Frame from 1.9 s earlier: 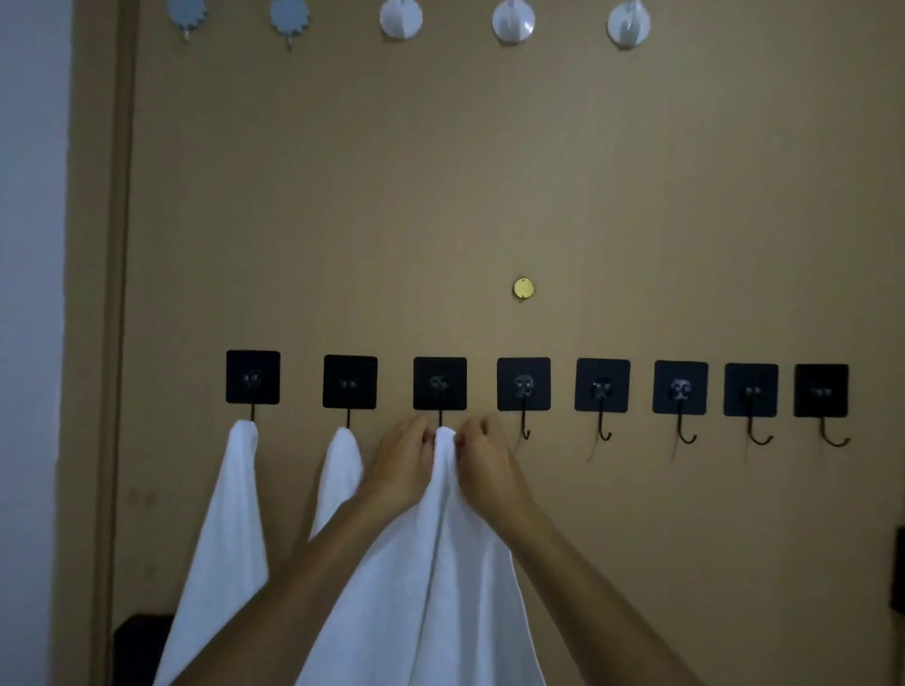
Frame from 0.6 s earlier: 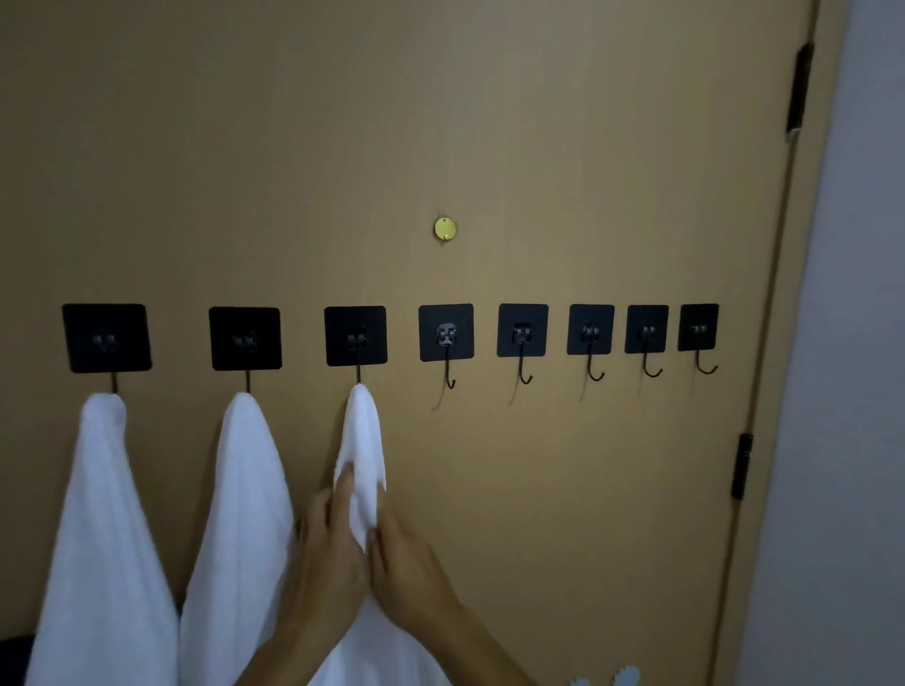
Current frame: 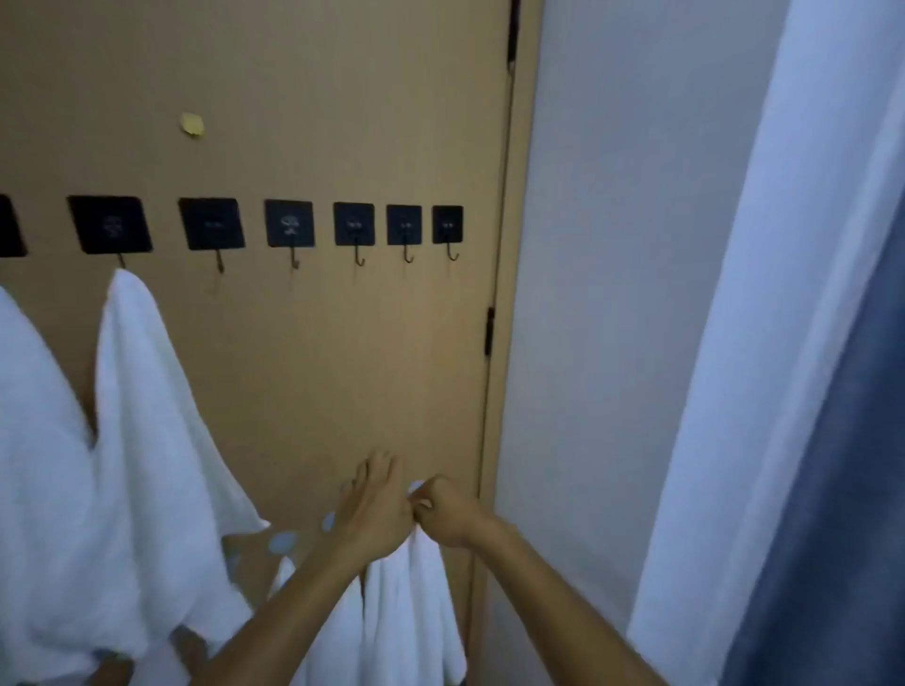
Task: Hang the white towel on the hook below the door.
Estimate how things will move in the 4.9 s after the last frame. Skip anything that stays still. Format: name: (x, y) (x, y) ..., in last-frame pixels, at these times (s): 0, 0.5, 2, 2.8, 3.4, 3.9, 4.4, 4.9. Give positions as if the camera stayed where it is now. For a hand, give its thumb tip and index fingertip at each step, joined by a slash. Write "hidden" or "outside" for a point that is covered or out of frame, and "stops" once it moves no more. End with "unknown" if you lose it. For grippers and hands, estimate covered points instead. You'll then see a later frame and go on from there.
left hand: (404, 489)/(403, 457) outside outside outside outside outside outside outside
right hand: (421, 505)/(417, 518) outside outside outside outside outside outside outside

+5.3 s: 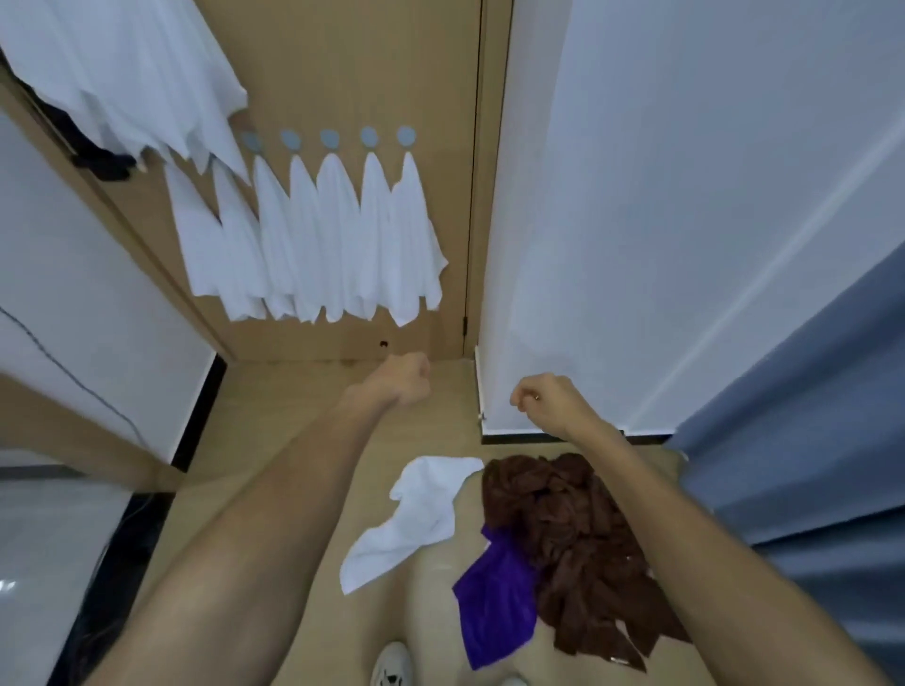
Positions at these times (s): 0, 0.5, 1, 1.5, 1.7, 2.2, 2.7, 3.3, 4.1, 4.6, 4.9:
white towel: (416, 516) (416, 516) (416, 516) (418, 502) (415, 497) (394, 480) (362, 340) (342, 272) (315, 200) (253, 158) (223, 147)
left hand: (422, 379)/(428, 372) (370, 441)/(371, 415) (378, 522)/(380, 508) (398, 548)/(398, 534) (393, 529)/(399, 516) (398, 431)/(396, 432) (365, 225)/(365, 236) (333, 86)/(334, 96) (309, 27)/(308, 36) outside outside
right hand: (536, 397)/(514, 407) (426, 438)/(429, 416) (418, 516)/(423, 497) (428, 530)/(431, 515) (419, 529)/(420, 517) (405, 442)/(398, 453) (420, 235)/(392, 228) (436, 79)/(392, 87) (331, 38)/(323, 46) outside/(267, 0) outside/(233, 4)

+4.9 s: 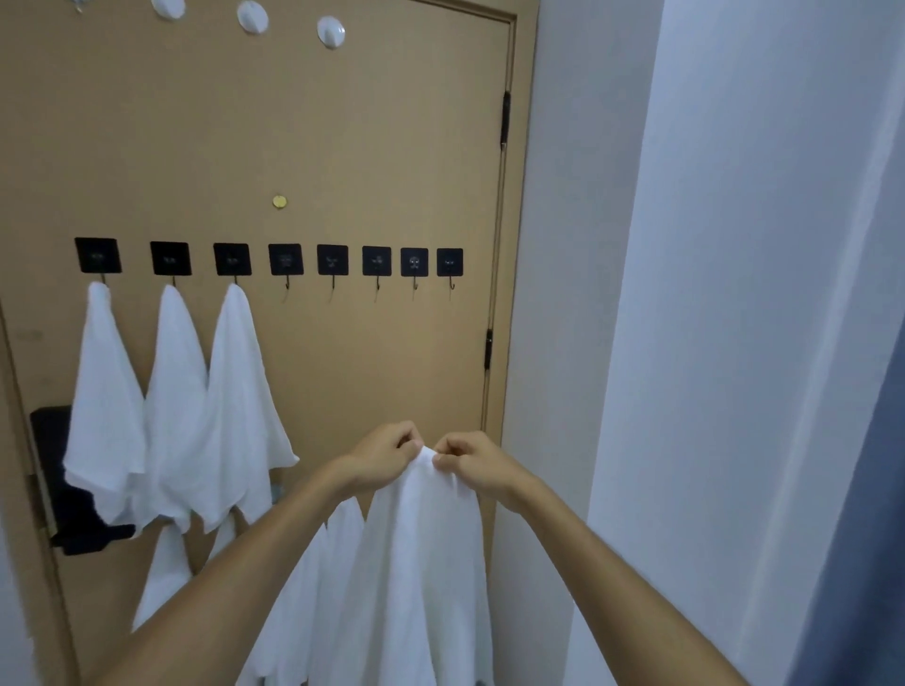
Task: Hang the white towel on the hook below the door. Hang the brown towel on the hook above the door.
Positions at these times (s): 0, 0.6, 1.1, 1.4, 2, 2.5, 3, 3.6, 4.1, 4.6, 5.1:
white towel: (421, 580) (332, 451) (292, 379) (294, 357) (286, 393) (296, 385) (292, 392) stops
left hand: (412, 441)/(416, 453) (325, 351)/(328, 360) (271, 279)/(274, 288) (267, 264)/(274, 265) (285, 319)/(284, 303) (294, 403)/(281, 381) (333, 439)/(334, 440) outside outside outside outside
right hand: (439, 459)/(438, 467) (348, 362)/(365, 372) (306, 282)/(307, 288) (318, 270)/(312, 265) (292, 319)/(285, 328) (297, 399)/(289, 399) (350, 461)/(350, 471) outside outside outside outside

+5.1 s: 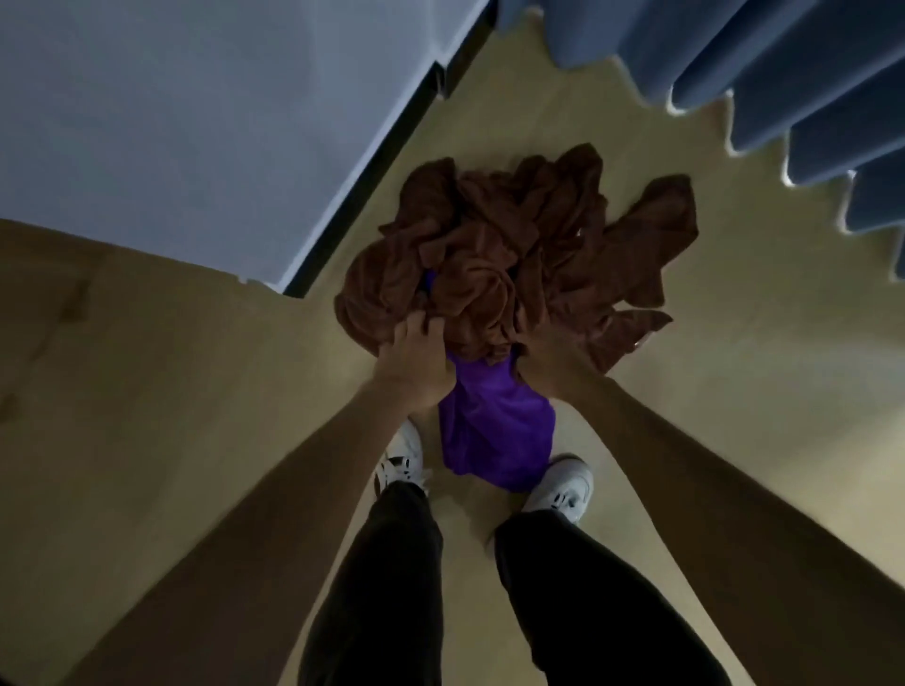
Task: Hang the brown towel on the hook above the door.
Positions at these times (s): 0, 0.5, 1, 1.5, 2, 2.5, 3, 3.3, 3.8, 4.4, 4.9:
brown towel: (474, 294) (465, 289) (559, 497) hidden hidden hidden hidden hidden hidden hidden hidden
left hand: (452, 358)/(443, 317) (424, 408)/(421, 379) (566, 186)/outside unknown
right hand: (519, 353)/(510, 331) (482, 322)/(481, 332) unknown

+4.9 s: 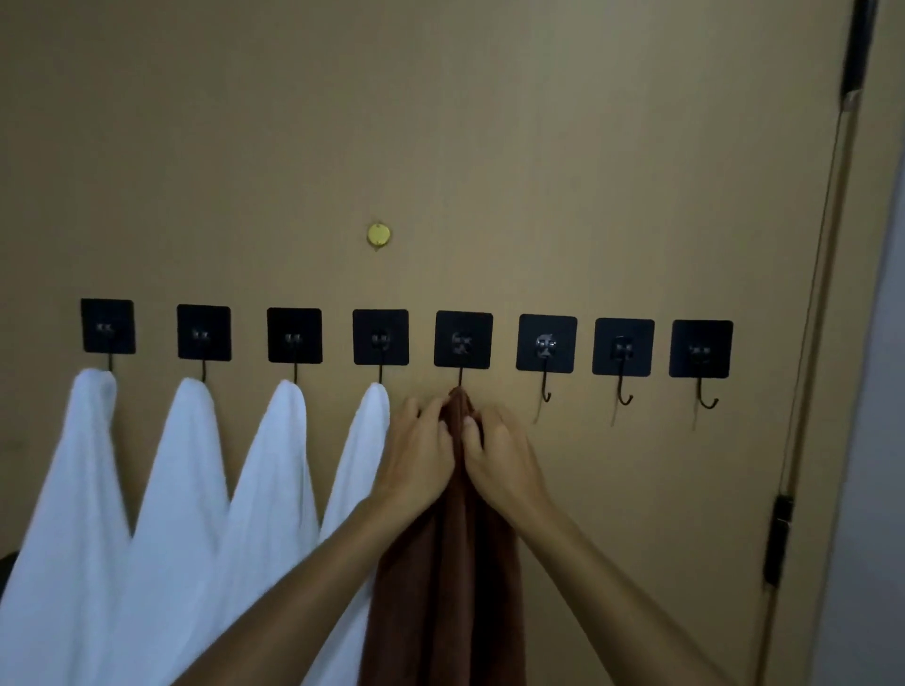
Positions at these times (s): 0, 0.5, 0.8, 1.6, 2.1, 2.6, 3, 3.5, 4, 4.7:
brown towel: (450, 566) (458, 618) (465, 603) (445, 583) stops
left hand: (438, 414)/(448, 395) (477, 508)/(442, 455) (483, 597)/(442, 537) outside unknown
right hand: (467, 416)/(463, 426) (460, 468)/(470, 423) (467, 587)/(471, 544) outside unknown

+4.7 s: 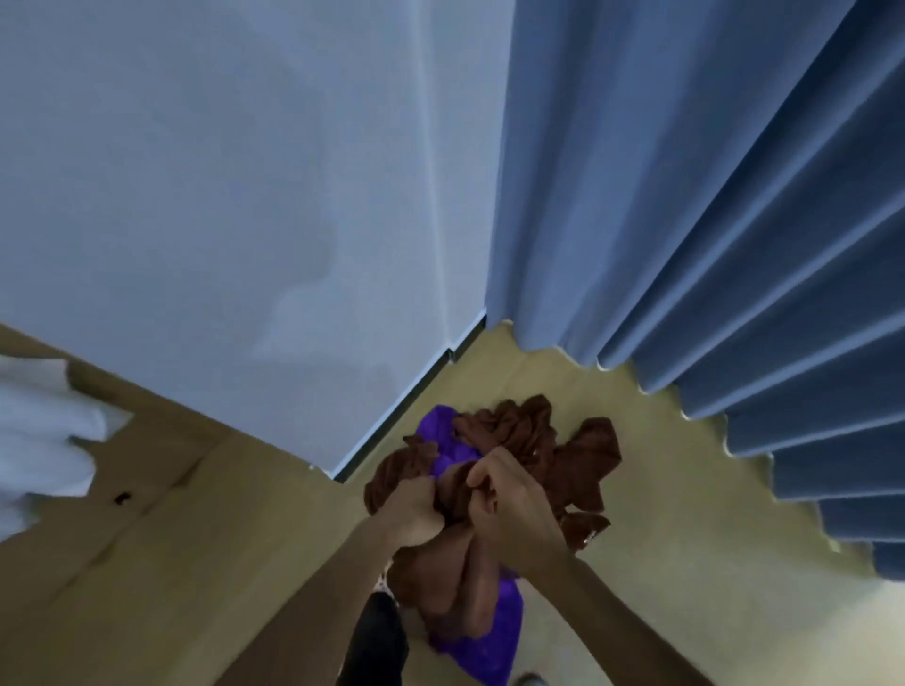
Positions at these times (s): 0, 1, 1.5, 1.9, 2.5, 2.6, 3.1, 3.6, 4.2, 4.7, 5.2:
brown towel: (452, 559) outside hidden hidden hidden hidden hidden hidden hidden hidden hidden

